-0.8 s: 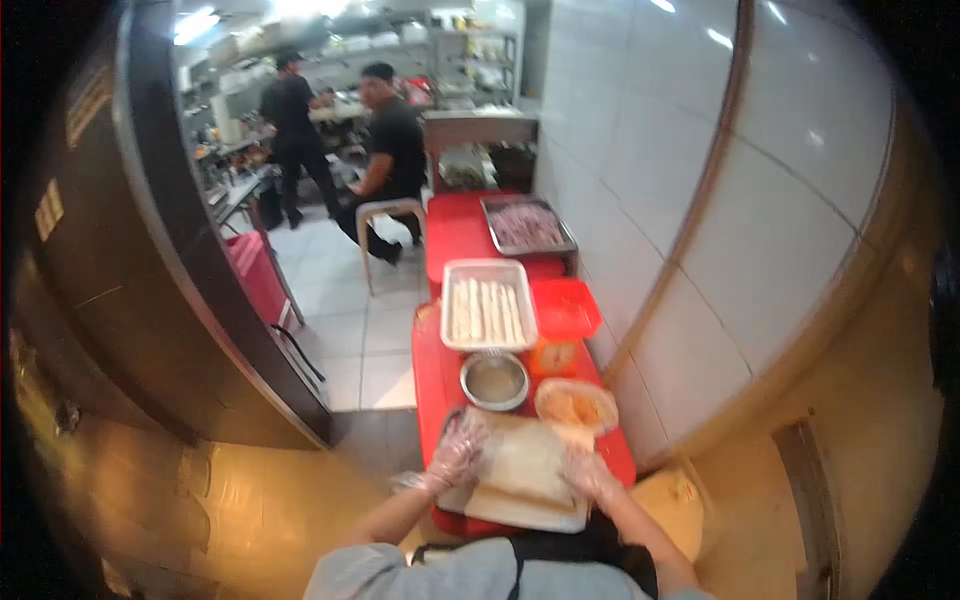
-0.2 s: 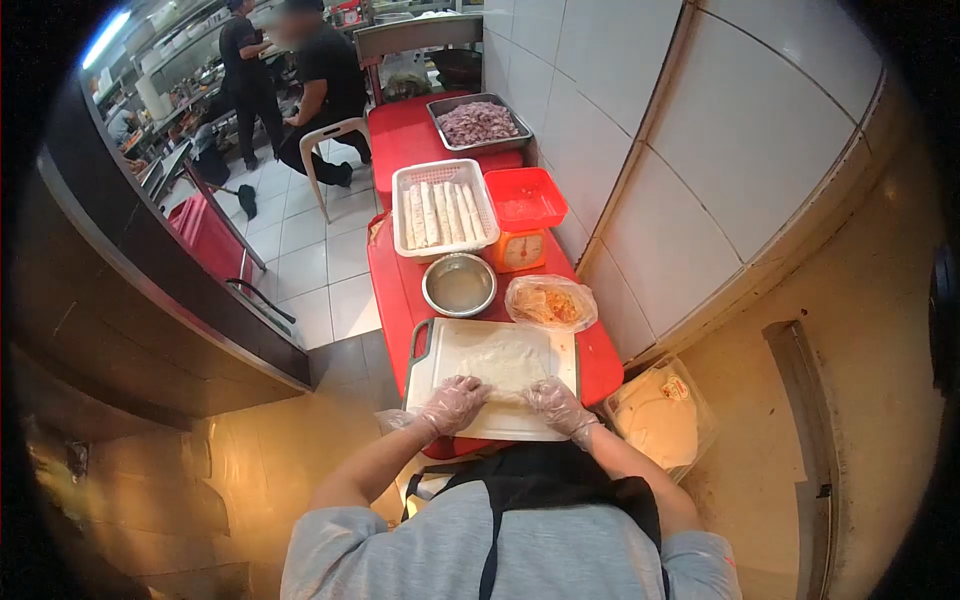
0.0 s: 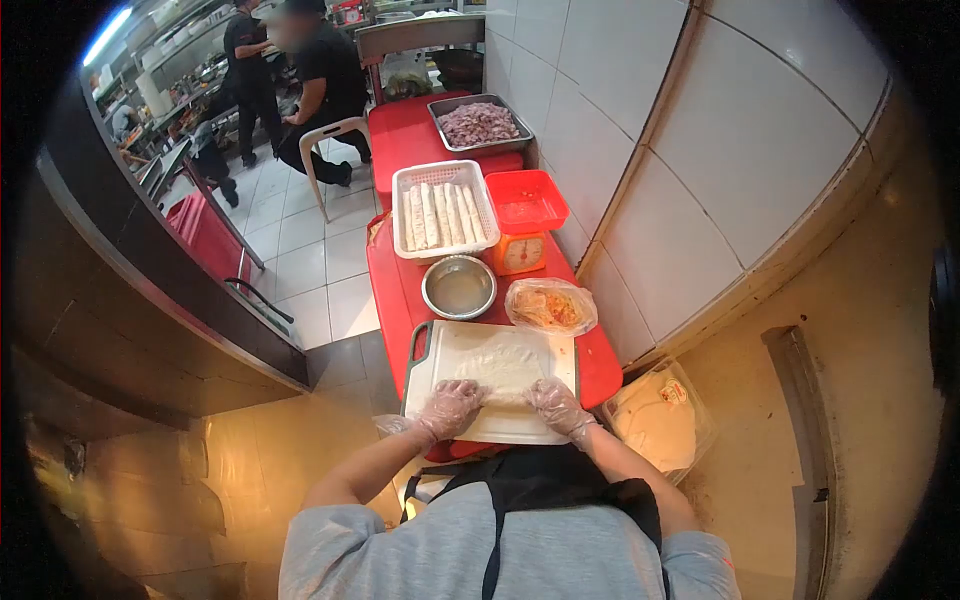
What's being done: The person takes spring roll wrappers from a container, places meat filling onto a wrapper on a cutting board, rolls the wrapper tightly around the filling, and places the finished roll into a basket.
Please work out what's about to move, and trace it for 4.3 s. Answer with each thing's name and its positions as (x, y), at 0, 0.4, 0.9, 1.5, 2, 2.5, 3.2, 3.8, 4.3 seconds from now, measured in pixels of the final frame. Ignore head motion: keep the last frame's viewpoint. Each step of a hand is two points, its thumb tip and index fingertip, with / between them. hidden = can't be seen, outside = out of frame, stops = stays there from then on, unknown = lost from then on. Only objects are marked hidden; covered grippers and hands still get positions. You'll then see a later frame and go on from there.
spring roll wrapper with filling: (504, 376) (506, 371) (499, 365) (508, 361) (507, 362) (504, 356) (499, 357) (506, 354) (506, 346)
left hand: (479, 409)/(487, 390) (490, 402)/(497, 384) (503, 394)/(506, 379) (493, 390)/(496, 369) (511, 382)/(512, 367) (504, 374)/(506, 357) (495, 374)/(500, 358) (502, 364)/(503, 350) (496, 360)/(498, 352)
right hand: (534, 402)/(528, 397) (526, 397)/(523, 391) (527, 392)/(522, 382) (524, 377)/(522, 372) (524, 369)/(524, 366) (526, 362)/(523, 362) (510, 365)/(509, 364) (521, 362)/(522, 359) (525, 366)/(527, 355)

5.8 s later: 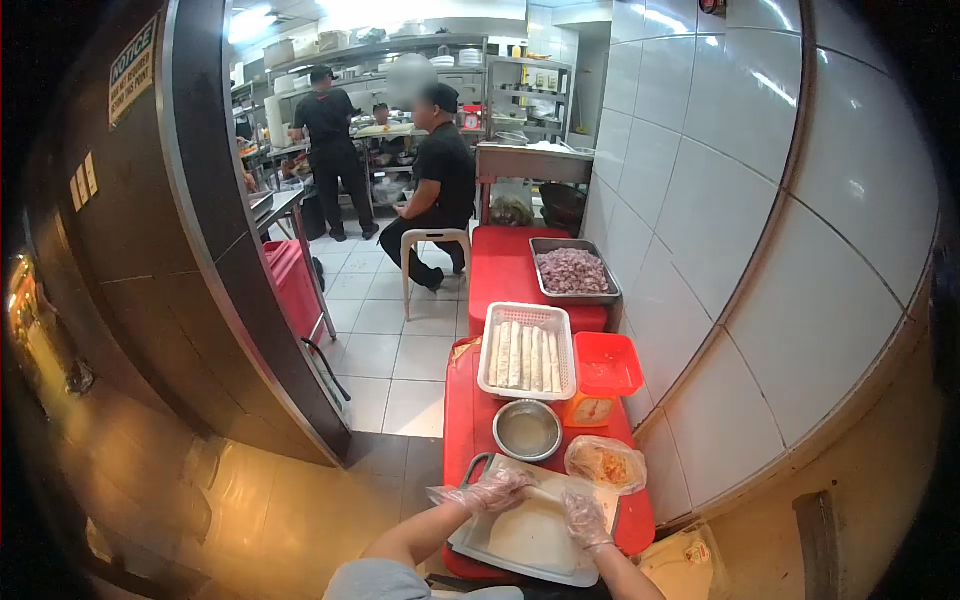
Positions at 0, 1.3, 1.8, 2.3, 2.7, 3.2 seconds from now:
spring roll wrapper with filling: (543, 490) (525, 415) (524, 351) (528, 348) (527, 346) (530, 355)
left hand: (525, 498)/(535, 485) (532, 383)/(532, 386) (535, 336)/(527, 329) (534, 356)/(532, 335) (537, 367)/(535, 347) (460, 404)/(445, 388)
right hand: (567, 515)/(563, 493) (542, 530)/(552, 514) (543, 534)/(548, 521) (542, 530)/(546, 522) (541, 532)/(546, 522) (632, 546)/(631, 542)

